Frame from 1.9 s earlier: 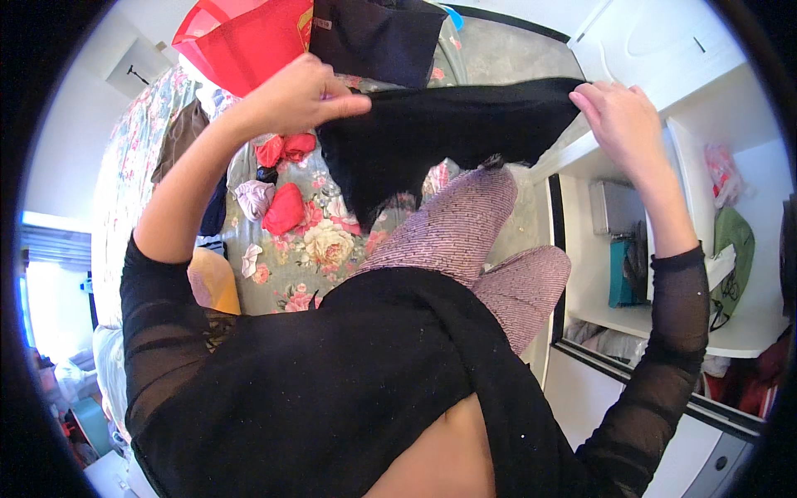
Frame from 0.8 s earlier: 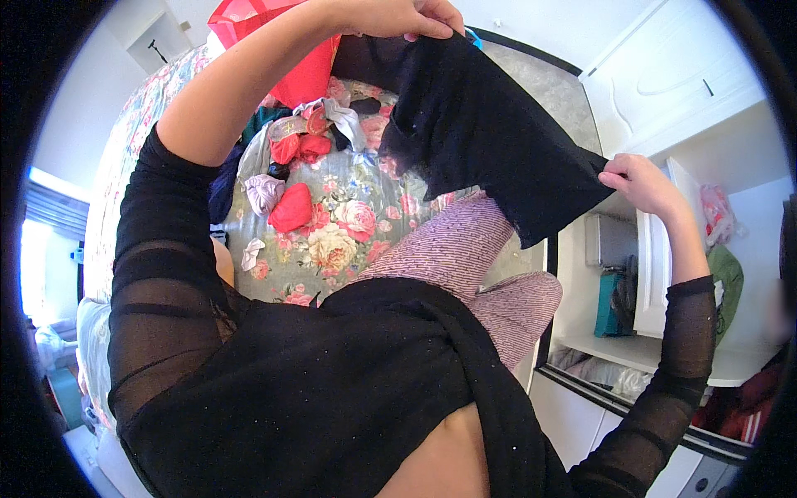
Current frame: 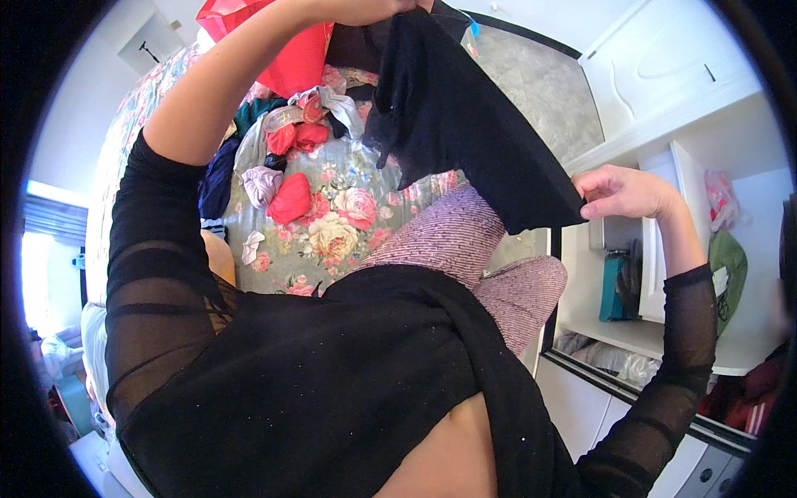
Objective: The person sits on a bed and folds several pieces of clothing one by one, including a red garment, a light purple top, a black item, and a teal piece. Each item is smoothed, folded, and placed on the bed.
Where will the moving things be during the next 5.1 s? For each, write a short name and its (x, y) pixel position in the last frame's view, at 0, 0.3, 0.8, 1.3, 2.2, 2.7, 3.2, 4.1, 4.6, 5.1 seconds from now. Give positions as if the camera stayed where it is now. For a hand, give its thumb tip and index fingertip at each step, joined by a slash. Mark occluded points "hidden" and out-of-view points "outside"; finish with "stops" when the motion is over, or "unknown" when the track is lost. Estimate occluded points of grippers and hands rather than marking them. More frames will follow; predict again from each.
black lace-trimmed shorts: (471, 124) (488, 122) (473, 89) (463, 137) (446, 193) (447, 194) (454, 195) (533, 89) (521, 107) (518, 159)
left hand: (405, 6)/(423, 10) (396, 5)/(416, 9) (414, 30)/(405, 18) (374, 38)/(382, 34) (347, 210)/(353, 202) (375, 240)/(390, 208) (391, 192)/(393, 186) (559, 59)/(560, 53) (545, 28)/(545, 18) (452, 170)/(472, 159)
right hand: (583, 215)/(589, 216) (618, 136)/(621, 126) (586, 157)/(588, 147) (582, 160)/(604, 156) (511, 275)/(510, 276) (499, 277)/(500, 261) (478, 273)/(481, 247) (581, 62)/(579, 28) (586, 82)/(583, 62) (528, 224)/(523, 198)

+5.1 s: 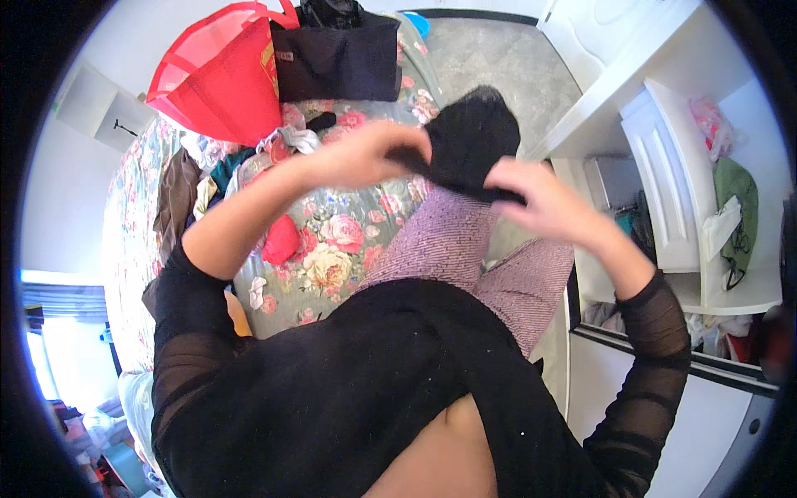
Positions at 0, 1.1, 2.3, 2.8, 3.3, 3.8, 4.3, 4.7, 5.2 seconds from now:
black lace-trimmed shorts: (471, 147) (452, 220) (449, 213) (442, 226) (442, 238) (443, 231) (448, 228) (447, 221) (452, 217)
left hand: (408, 177)/(425, 161) (405, 260)/(415, 248) (441, 163)/(440, 146) (415, 204)/(427, 154) (426, 223)/(438, 218) (428, 208)/(438, 184) (433, 216)/(428, 208) (440, 217)/(448, 191) (437, 216)/(451, 206)
right hand: (500, 210)/(487, 184) (476, 282)/(466, 265) (490, 178)/(494, 164) (475, 222)/(483, 181) (480, 217)/(477, 208) (469, 210)/(472, 194) (479, 211)/(482, 200) (456, 258)/(451, 233) (462, 209)/(466, 198)

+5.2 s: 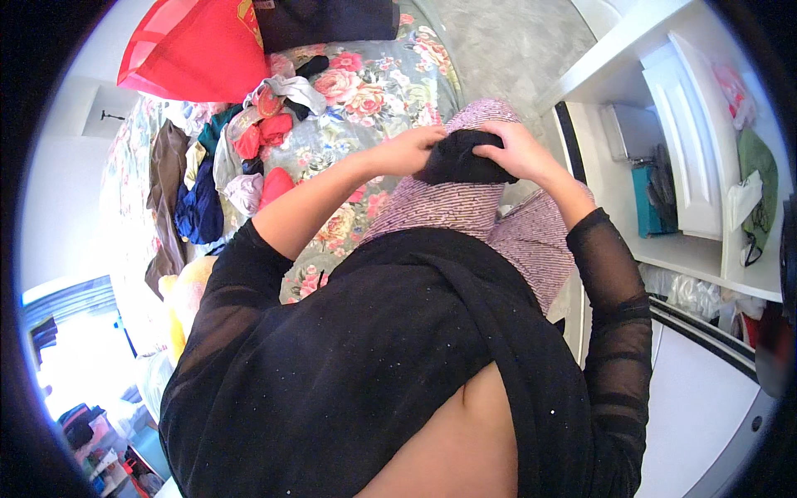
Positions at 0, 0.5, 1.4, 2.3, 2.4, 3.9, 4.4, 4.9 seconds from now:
black lace-trimmed shorts: (463, 159) (463, 157) (442, 113) (447, 151) (445, 154) (465, 149) (447, 132) (461, 134)
left hand: (447, 158)/(462, 147) (447, 149)/(452, 130) (419, 88)/(449, 90) (458, 141)/(461, 130) (458, 145)/(462, 133) (427, 108)/(457, 121) (417, 102)/(441, 97) (422, 105)/(452, 109)
right hand: (475, 151)/(478, 139) (472, 164)/(465, 142) (456, 107)/(468, 101) (470, 109)/(462, 82) (469, 110)/(461, 90) (504, 153)/(480, 125) (502, 132)/(482, 114) (522, 115)/(499, 101)

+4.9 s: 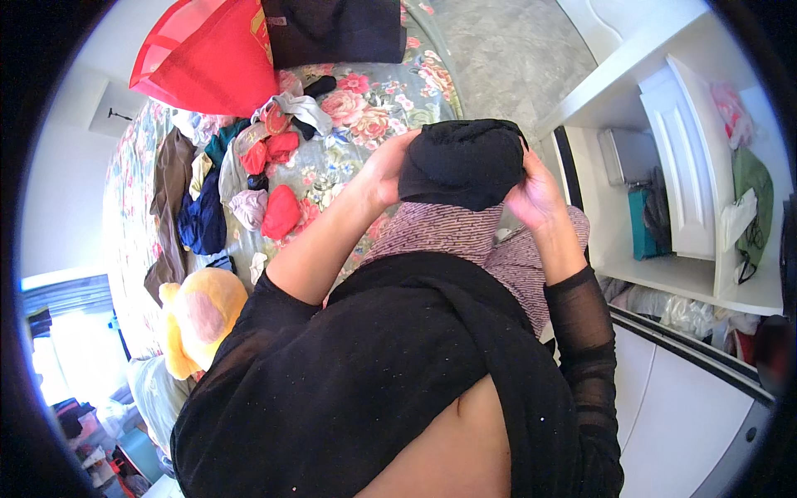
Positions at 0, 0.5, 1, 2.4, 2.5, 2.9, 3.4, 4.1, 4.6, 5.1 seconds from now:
black lace-trimmed shorts: (462, 163) (462, 152) (485, 132) (245, 215) (252, 209) stops
pale blue-white socks: (308, 112) (308, 112) (308, 112) (308, 112) (308, 112) (320, 113) (351, 128) (349, 77) (353, 82) (353, 82)
red sock: (254, 158) (254, 158) (254, 158) (254, 158) (254, 158) (254, 158) (254, 158) (285, 160) (356, 134) (408, 113)
gray embroidered insole: (250, 136) (250, 136) (250, 136) (250, 136) (250, 136) (250, 136) (250, 136) (271, 124) (266, 132) (266, 132)
red embroidered insole: (275, 120) (275, 120) (275, 120) (275, 120) (275, 120) (275, 120) (275, 120) (319, 123) (315, 107) (315, 107)
black sock: (320, 87) (320, 87) (320, 87) (320, 87) (320, 87) (307, 88) (293, 113) stops
left hand: (425, 131)/(455, 137) (421, 111)/(440, 108) (411, 84)/(433, 96) (272, 184)/(252, 166) (294, 163)/(285, 136) (337, 124)/(338, 112) (348, 158)/(344, 144) (320, 155)/(316, 144) (361, 142)/(359, 147) (302, 171)/(296, 147)
right hand: (521, 144)/(500, 131) (516, 130)/(494, 119) (492, 133)/(486, 121) (377, 164)/(372, 162) (375, 166)/(370, 164) (386, 151)/(382, 140) (391, 109)/(387, 105) (376, 106)/(376, 78) (360, 154)/(358, 127) (414, 96)/(405, 108)

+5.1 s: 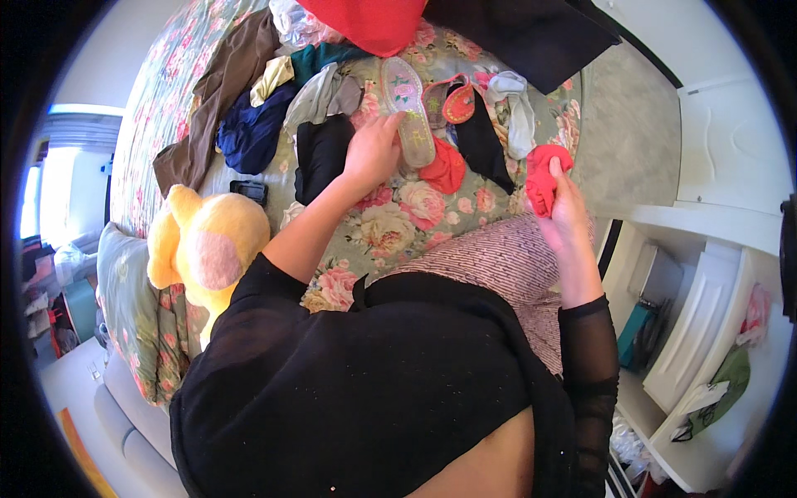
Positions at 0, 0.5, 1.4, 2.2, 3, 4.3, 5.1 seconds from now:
red sock: (545, 177) (539, 187) (568, 222) (586, 219) (590, 197) (495, 195) (524, 207)
red sock: (443, 167) (446, 175) (497, 170) (506, 159) (521, 154) stops
left hand: (392, 141)/(400, 113) (451, 150)/(447, 161) (473, 119)/(479, 129) (460, 109)/(473, 109) (479, 142)/(487, 113) (485, 203)/(497, 179) (505, 177)/(517, 176)
right hand: (556, 159)/(537, 158) (545, 181)/(530, 166) (586, 207)/(562, 194) (604, 203)/(579, 186) (605, 192)/(580, 171) (512, 199)/(529, 177) (552, 205)/(552, 197)

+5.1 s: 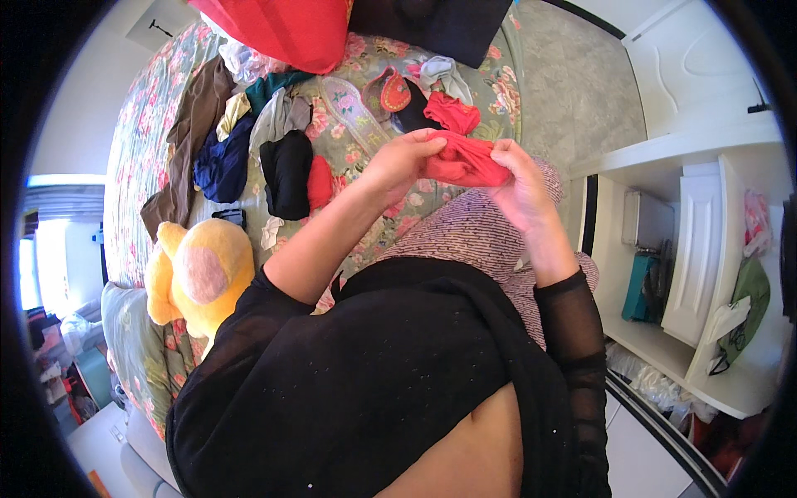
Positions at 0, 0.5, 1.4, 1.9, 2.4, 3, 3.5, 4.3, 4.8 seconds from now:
red sock: (466, 159) (470, 161) (476, 159) (483, 162) (476, 162) (470, 159) (457, 169) (488, 150) (529, 282)
left hand: (444, 140)/(457, 139) (452, 147)/(463, 145) (455, 135)/(479, 139) (458, 143)/(483, 140) (460, 157)/(484, 146) (455, 141)/(474, 141) (452, 140)/(484, 154) (444, 156)/(457, 162) (332, 240)/(372, 247)
right hand: (495, 154)/(494, 147) (497, 143)/(487, 136) (508, 139)/(491, 131) (508, 133)/(494, 131) (509, 127)/(495, 128) (515, 143)/(512, 143) (484, 163)/(483, 150) (559, 134)/(558, 145) (659, 283)/(650, 248)

